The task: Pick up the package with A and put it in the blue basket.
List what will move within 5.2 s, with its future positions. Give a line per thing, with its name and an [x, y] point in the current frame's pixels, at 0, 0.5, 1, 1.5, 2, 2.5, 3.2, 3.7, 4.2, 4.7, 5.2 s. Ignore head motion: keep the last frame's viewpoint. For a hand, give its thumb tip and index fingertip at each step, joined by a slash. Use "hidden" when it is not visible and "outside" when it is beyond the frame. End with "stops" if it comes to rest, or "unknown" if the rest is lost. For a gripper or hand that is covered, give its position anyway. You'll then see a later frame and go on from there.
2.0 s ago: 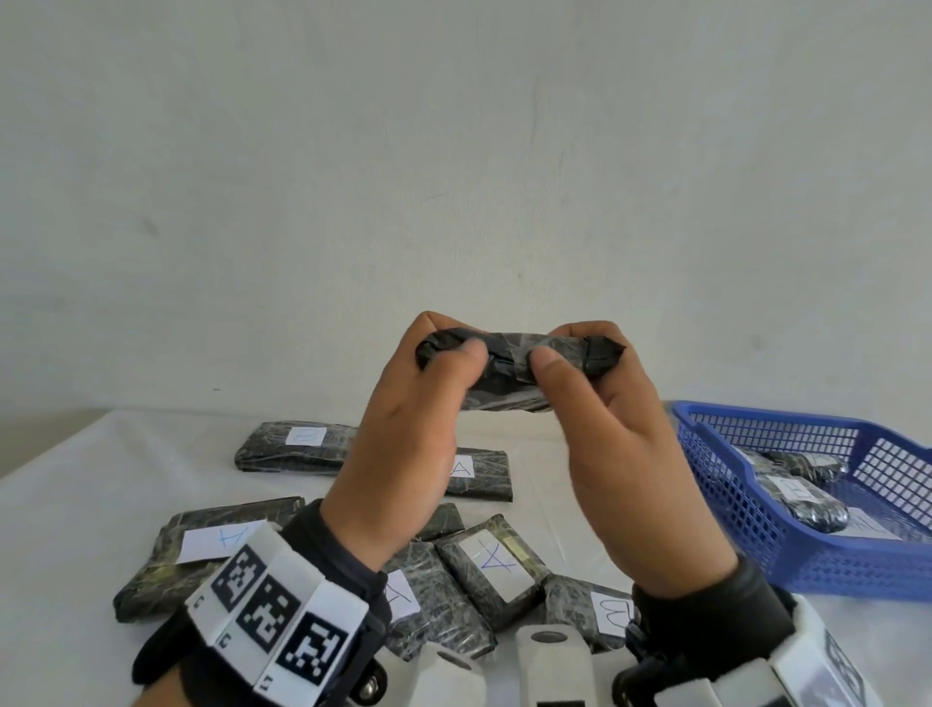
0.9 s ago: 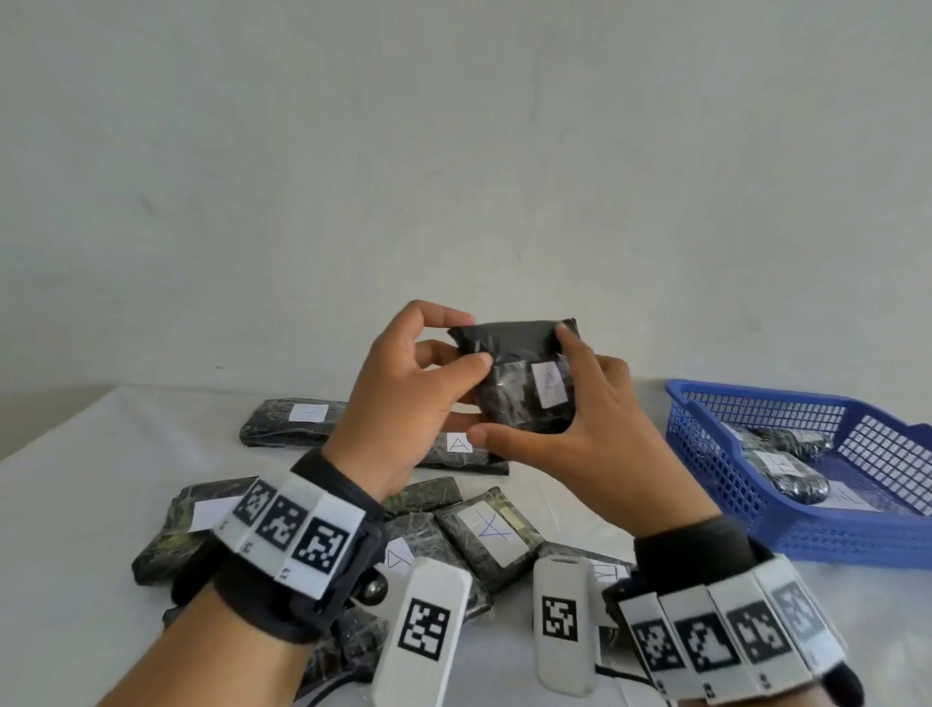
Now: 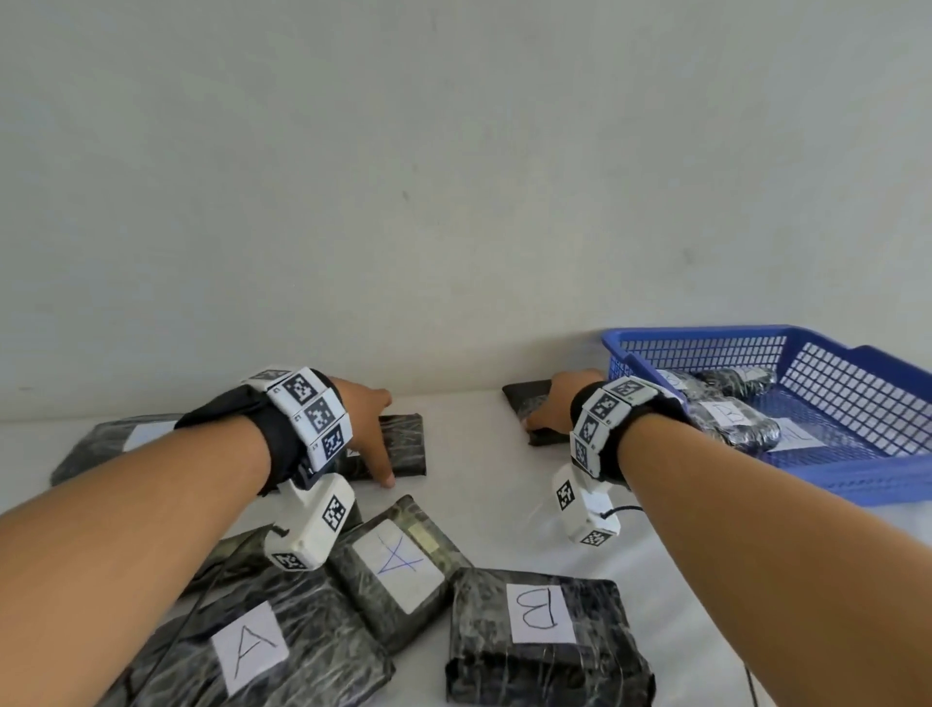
small black wrapped package with small A label: [536, 408] [433, 532] stops
flat black wrapped package with black A label: [387, 446] [415, 381] [439, 264] [328, 412] [341, 438] [351, 409] [338, 410] [348, 414] [353, 367] [346, 321] [338, 313]
left hand: [394, 479]/[385, 398] [415, 435]/[409, 354] [312, 179]/[379, 202] [254, 238]/[316, 351] [301, 294]/[338, 340] [235, 262]/[330, 328] [276, 278]/[329, 338] [326, 309]/[335, 340] [320, 321]/[347, 317] [287, 317]/[301, 222] [322, 325]/[203, 172]
right hand: [523, 418]/[559, 406] [476, 343]/[499, 360] [567, 244]/[531, 210] [424, 278]/[408, 325] [374, 288]/[425, 315] [499, 264]/[440, 338] [427, 243]/[456, 344] [384, 285]/[451, 334] [397, 295]/[447, 295] [515, 262]/[500, 235] [433, 273]/[486, 198]

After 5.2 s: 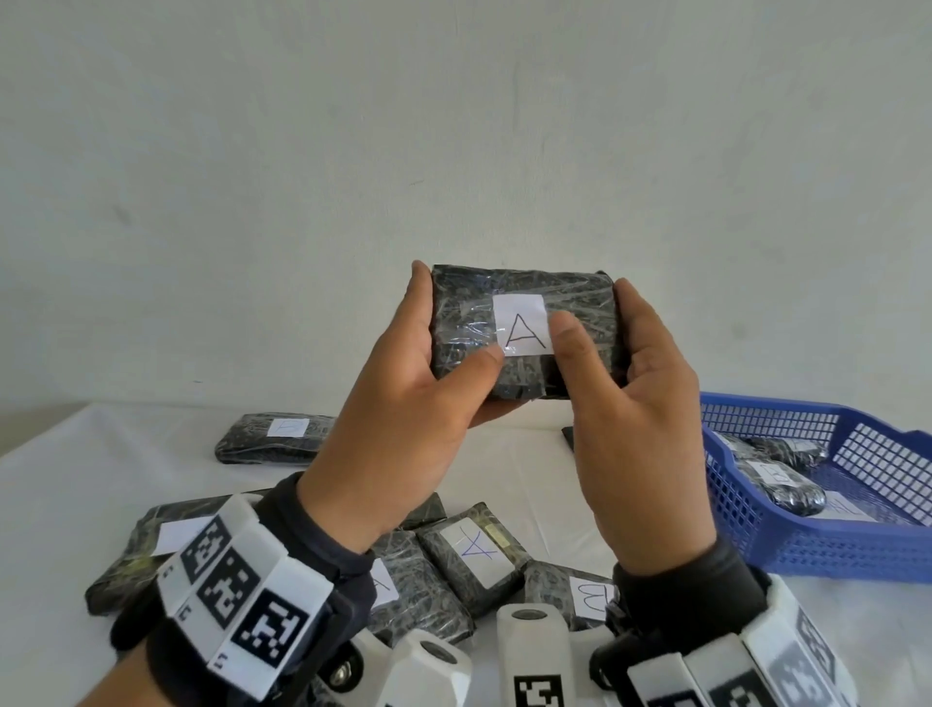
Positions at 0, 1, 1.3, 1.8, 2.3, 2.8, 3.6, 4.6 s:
flat black wrapped package with black A label: [524, 332] [523, 347] [543, 356] [545, 351] [529, 347] [524, 347] [521, 360] [529, 379]
left hand: [490, 343]/[425, 250] [474, 344]/[505, 338] [482, 340]/[491, 286] [506, 338]/[517, 352] [478, 328]/[501, 331] [447, 316]/[489, 324] [459, 297]/[483, 319] [499, 306]/[500, 343]
right hand: [562, 318]/[591, 277] [571, 344]/[565, 271] [600, 302]/[573, 360] [554, 321]/[595, 337] [551, 326]/[578, 338] [616, 325]/[577, 330] [556, 307]/[547, 347] [523, 319]/[548, 341]

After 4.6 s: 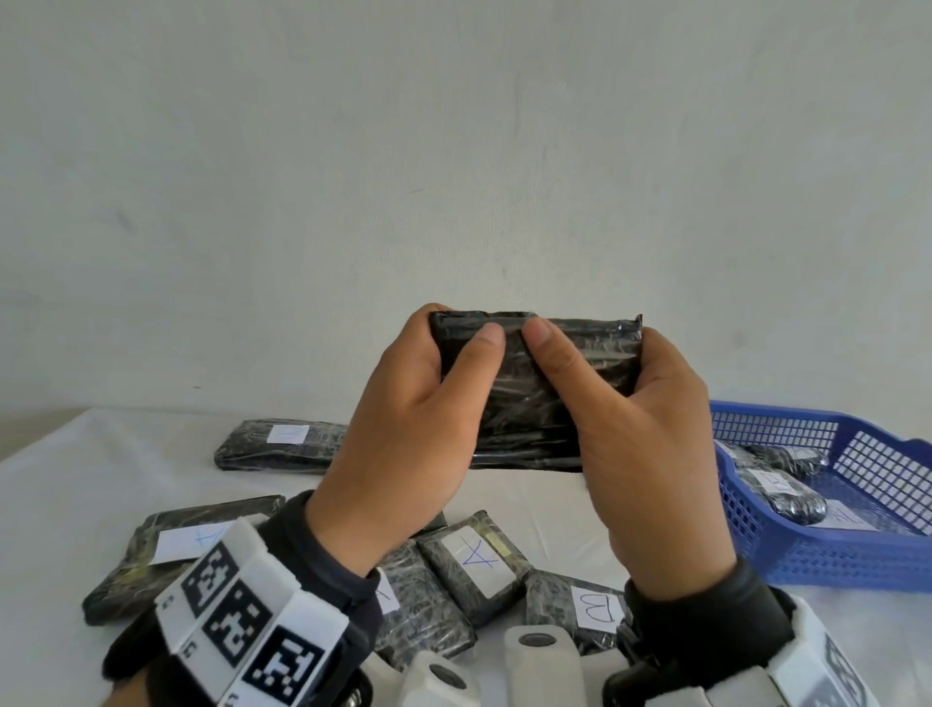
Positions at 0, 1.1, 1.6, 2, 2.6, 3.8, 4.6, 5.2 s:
flat black wrapped package with black A label: [533, 389] [534, 358] [521, 342] [527, 321] [527, 320] [548, 340] [546, 345] [543, 357]
left hand: [504, 316]/[503, 352] [509, 344]/[494, 290] [476, 336]/[491, 291] [468, 326]/[427, 235] [494, 351]/[419, 240] [467, 296]/[509, 326] [501, 326]/[513, 334] [486, 315]/[469, 309]
right hand: [528, 330]/[552, 350] [575, 325]/[607, 301] [556, 332]/[607, 270] [610, 327]/[636, 272] [548, 347]/[634, 251] [600, 305]/[565, 341] [562, 343]/[579, 325] [547, 374]/[533, 343]

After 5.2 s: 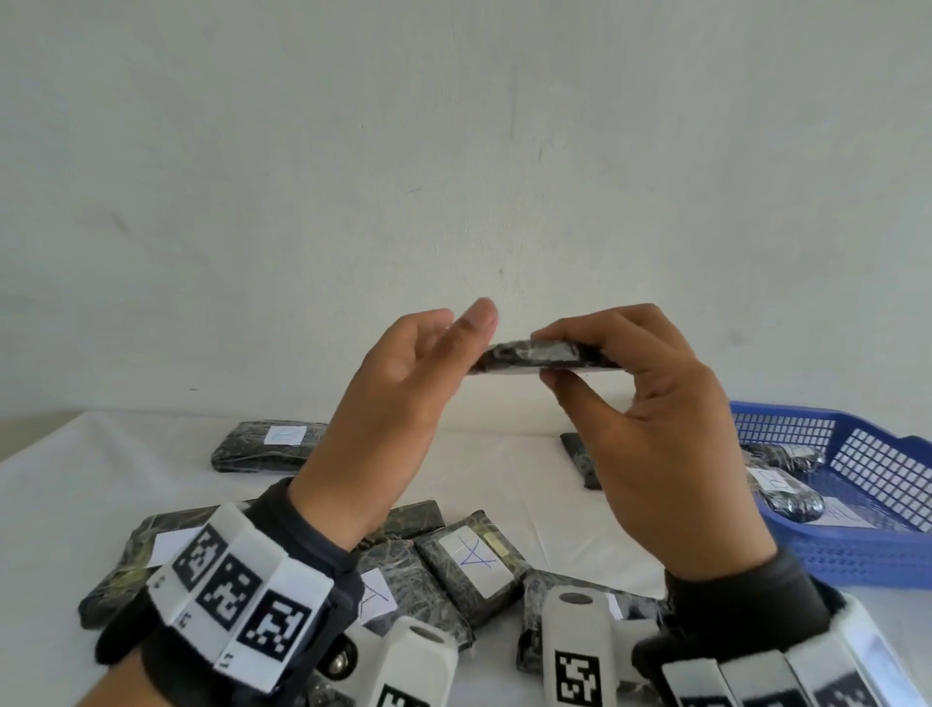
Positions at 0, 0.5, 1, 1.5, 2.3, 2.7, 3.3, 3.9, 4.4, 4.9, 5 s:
flat black wrapped package with black A label: [539, 357] [520, 359] [527, 360] [531, 363] [527, 358] [531, 365] [509, 374] [499, 373] [585, 419] [617, 519] [619, 516]
left hand: [480, 315]/[465, 309] [499, 307]/[500, 369] [484, 320]/[497, 385] [472, 306]/[491, 365] [502, 373]/[519, 339] [494, 359]/[513, 361] [441, 317]/[504, 345] [449, 339]/[483, 334] [517, 392]/[526, 395] [509, 580]/[477, 514] [514, 601]/[468, 542]
right hand: [544, 374]/[529, 343] [550, 349]/[519, 329] [571, 337]/[538, 335] [575, 329]/[545, 325] [562, 354]/[562, 351] [544, 362]/[551, 369] [552, 362]/[536, 357] [490, 466]/[525, 323] [548, 453]/[614, 399] [589, 516]/[635, 490] [594, 517]/[636, 494]

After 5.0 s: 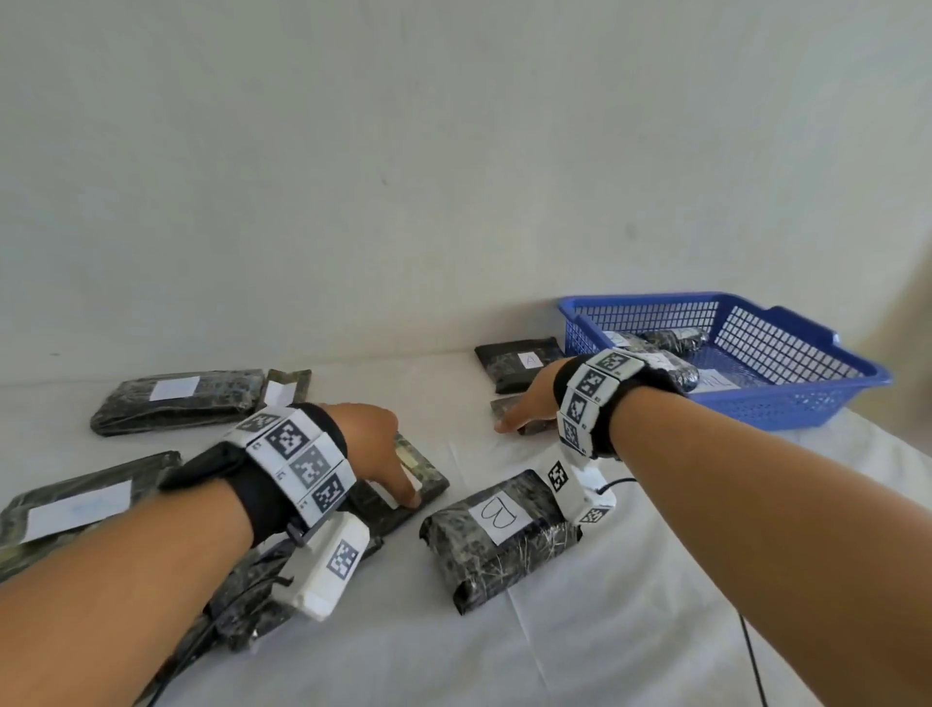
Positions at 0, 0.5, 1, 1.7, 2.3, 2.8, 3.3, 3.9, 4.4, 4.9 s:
black wrapped package with blue A label and yellow sticker: [399, 483] [414, 453] [424, 351] [310, 203] [322, 291] [312, 301] [314, 298] [312, 275] [323, 289] [315, 270]
left hand: [423, 503]/[381, 460] [426, 483]/[400, 420] [429, 400]/[429, 286] [262, 209]/[290, 200] [295, 214]/[346, 263] [287, 215]/[339, 256] [250, 198]/[313, 235] [252, 200]/[322, 215] [300, 240]/[345, 247] [273, 218]/[335, 233]
right hand: [496, 418]/[539, 391] [504, 409]/[544, 385] [413, 286]/[421, 314] [395, 266]/[379, 174] [361, 227]/[359, 263] [333, 233]/[350, 253] [376, 218]/[374, 285] [411, 210]/[367, 249] [363, 227]/[360, 258] [407, 209]/[386, 229]

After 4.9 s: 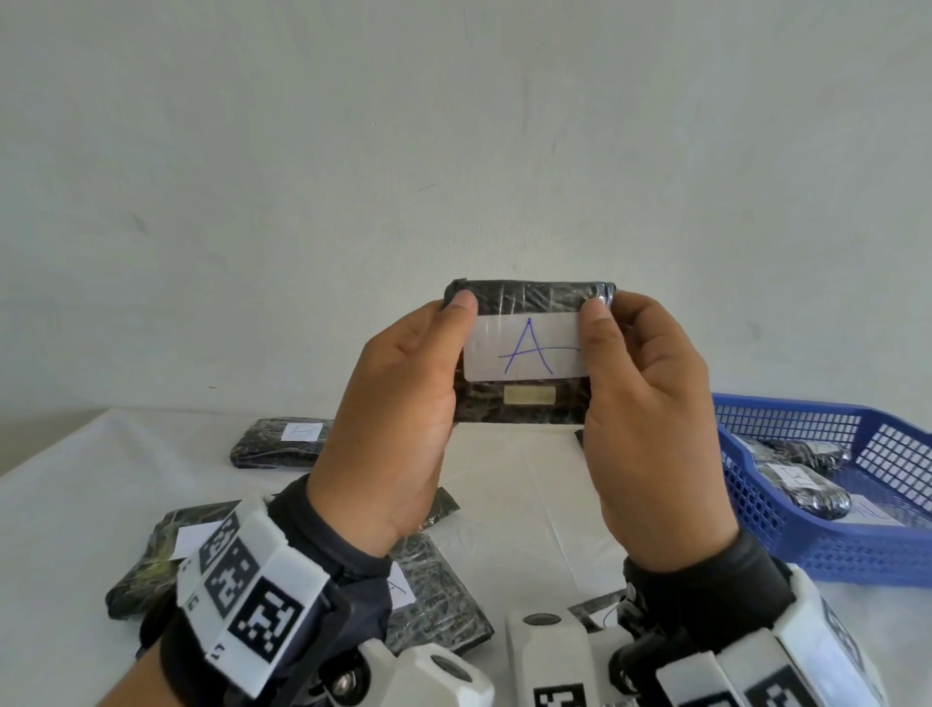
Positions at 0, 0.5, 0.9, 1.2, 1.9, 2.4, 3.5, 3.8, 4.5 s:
black wrapped package with blue A label and yellow sticker: [527, 351] [520, 338] [535, 339] [534, 335] [534, 319] [532, 316] [523, 323] [549, 316] [535, 352]
left hand: [474, 300]/[515, 315] [480, 316]/[494, 299] [509, 325]/[526, 300] [500, 328]/[487, 262] [494, 336]/[447, 249] [501, 331]/[441, 237] [485, 343]/[513, 318] [511, 317]/[522, 333] [524, 327]/[544, 334]
right hand: [594, 301]/[565, 317] [573, 298]/[590, 307] [537, 313]/[607, 305] [554, 317]/[609, 302] [577, 307]/[611, 254] [547, 319]/[610, 250] [551, 359]/[575, 265] [605, 314]/[586, 284] [596, 289]/[535, 348]

